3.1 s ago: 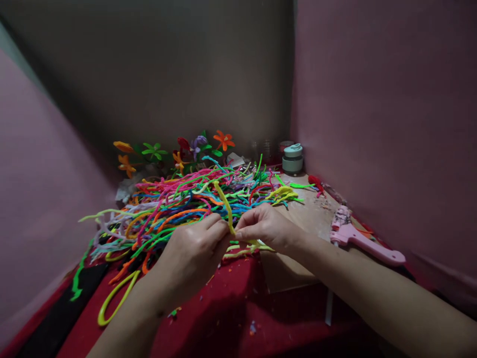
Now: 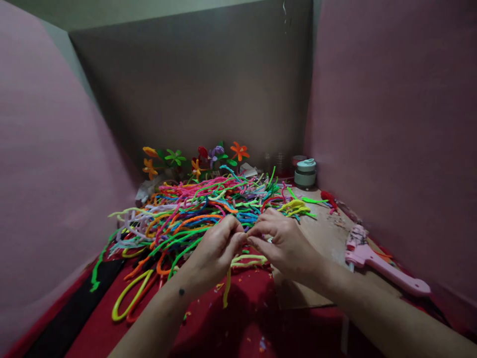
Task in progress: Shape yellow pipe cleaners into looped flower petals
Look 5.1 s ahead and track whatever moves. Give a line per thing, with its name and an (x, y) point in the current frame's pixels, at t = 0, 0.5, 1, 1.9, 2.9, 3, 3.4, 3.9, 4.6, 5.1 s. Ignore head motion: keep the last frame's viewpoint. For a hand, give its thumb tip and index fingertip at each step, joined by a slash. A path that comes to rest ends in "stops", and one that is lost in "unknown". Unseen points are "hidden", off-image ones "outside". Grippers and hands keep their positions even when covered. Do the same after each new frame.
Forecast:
yellow pipe cleaner: (240, 242) (244, 245) (246, 243) (254, 255) (261, 239) (260, 237) (260, 235) (261, 233) (261, 229) (258, 236)
left hand: (245, 234)/(242, 244) (250, 233)/(245, 241) (251, 228)/(245, 235) (254, 232)/(250, 227) (268, 249)/(257, 264) (267, 249)/(255, 265) (269, 238)/(269, 255) (273, 240)/(271, 256) (264, 237)/(267, 256) (267, 240)/(266, 249)
right hand: (250, 235)/(247, 244) (250, 238)/(249, 244) (248, 237)/(255, 242) (251, 243)/(254, 244) (256, 222)/(260, 226) (256, 221)/(260, 225) (257, 219)/(262, 223) (258, 216)/(264, 222) (258, 221)/(262, 226) (254, 228)/(258, 236)

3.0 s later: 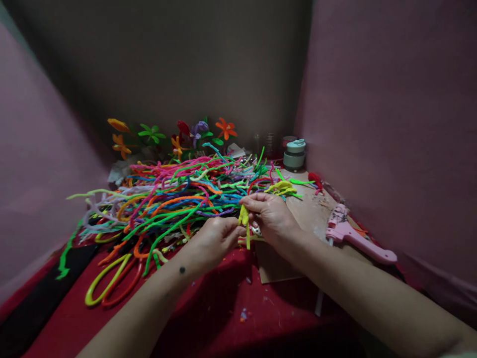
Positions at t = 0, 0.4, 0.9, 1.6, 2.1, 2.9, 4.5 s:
yellow pipe cleaner: (244, 218) (243, 216) (245, 213) (245, 210) (241, 216) (233, 214) (232, 212)
scissors with red and yellow handles: (128, 262) (128, 262) (128, 262) (128, 262) (128, 262) (128, 262) (192, 288)
left hand: (250, 230)/(237, 246) (253, 218)/(252, 235) (257, 220)/(254, 236) (247, 218)/(250, 236) (250, 221)/(249, 229) (235, 220)/(239, 229) (171, 311)/(193, 270)
right hand: (240, 202)/(244, 205) (241, 199)/(247, 204) (242, 196)/(249, 203) (241, 201)/(246, 207) (237, 209)/(242, 217) (241, 205)/(240, 206) (240, 207)/(237, 203)

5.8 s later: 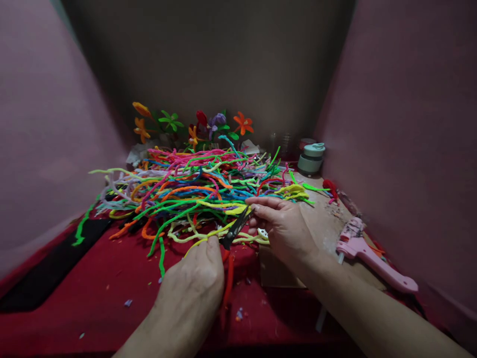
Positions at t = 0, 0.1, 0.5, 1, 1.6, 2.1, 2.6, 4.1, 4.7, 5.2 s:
yellow pipe cleaner: (238, 211) (238, 212) (236, 213) (235, 215) (234, 217) (237, 213) (240, 210) (249, 215) (248, 207) (250, 208)
scissors with red and yellow handles: (220, 254) (219, 254) (219, 255) (217, 254) (218, 256) (220, 254) hidden (131, 248) stops
left hand: (203, 260)/(212, 264) (202, 259)/(211, 264) (202, 259)/(212, 254) (199, 262)/(209, 253) (201, 260)/(212, 245) (203, 262)/(216, 249) unknown
right hand: (253, 209)/(248, 203) (252, 209)/(247, 203) (252, 210)/(247, 205) (249, 212)/(245, 207) (248, 214)/(244, 210) (251, 211)/(248, 207) (250, 204)/(252, 203) stops

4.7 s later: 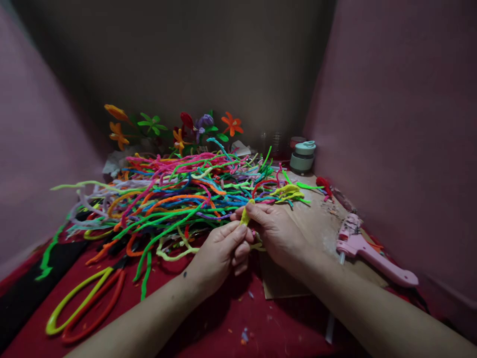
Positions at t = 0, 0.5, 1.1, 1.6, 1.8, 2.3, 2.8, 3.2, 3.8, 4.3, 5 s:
yellow pipe cleaner: (246, 216) (248, 217) (250, 217) (241, 221) stops
left hand: (247, 224)/(252, 239) (237, 220)/(246, 228) (239, 245)/(259, 246) (221, 232)/(231, 224) (228, 236)/(241, 236) (238, 248)/(242, 236) (236, 244)/(241, 238) (241, 250)/(244, 238) (234, 239)/(235, 240) (236, 240)/(238, 240) (237, 235)/(232, 216)
right hand: (247, 206)/(236, 216) (248, 209)/(248, 213) (245, 213)/(251, 217) (237, 226)/(240, 229) (240, 223)/(243, 230) (241, 228)/(250, 236) (243, 229)/(252, 237) (240, 231)/(248, 238) (239, 232)/(247, 235) (236, 235)/(247, 237) (238, 230)/(243, 233)

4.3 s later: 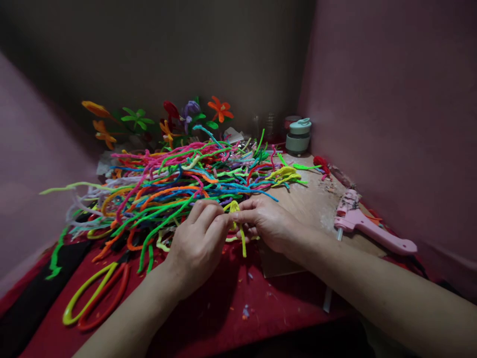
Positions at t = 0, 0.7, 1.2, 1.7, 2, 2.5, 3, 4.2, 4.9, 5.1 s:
left hand: (228, 226)/(231, 226) (228, 221)/(222, 203) (231, 226)/(225, 237) (233, 228)/(225, 238) (229, 224)/(218, 241) (231, 233)/(222, 251) (241, 228)/(227, 218) (238, 223)/(237, 229) (238, 221)/(235, 233) (233, 219)/(233, 225)
right hand: (229, 221)/(239, 222) (230, 216)/(235, 219) (231, 221)/(232, 226) (228, 219)/(234, 227) (227, 226)/(233, 231) (226, 225)/(231, 226) (228, 212)/(232, 213) (233, 208)/(239, 211) (235, 203)/(241, 210) (232, 202)/(238, 213)

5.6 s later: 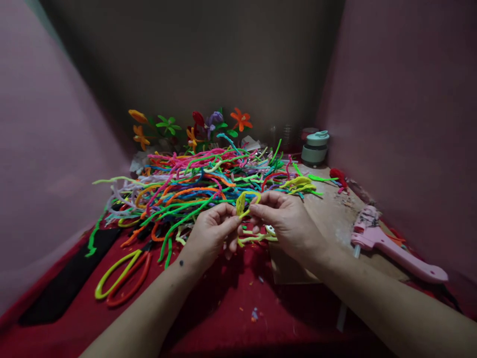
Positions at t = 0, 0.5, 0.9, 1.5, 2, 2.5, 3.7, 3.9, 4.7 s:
yellow pipe cleaner: (245, 205) (243, 207) (246, 208) (251, 218) (252, 217) (253, 224) (240, 224) stops
left hand: (245, 217)/(240, 221) (248, 220)/(242, 218) (250, 218)/(248, 218) (248, 225)/(245, 230) (245, 228)/(247, 229) (257, 233)/(247, 244) (242, 217)/(241, 219) (241, 215)/(242, 218) (234, 207)/(238, 214)
right hand: (247, 208)/(253, 211) (252, 213)/(248, 218) (246, 212)/(249, 212) (248, 205)/(254, 213) (250, 203)/(256, 210) (249, 208)/(256, 216) (240, 230)/(249, 240) stops

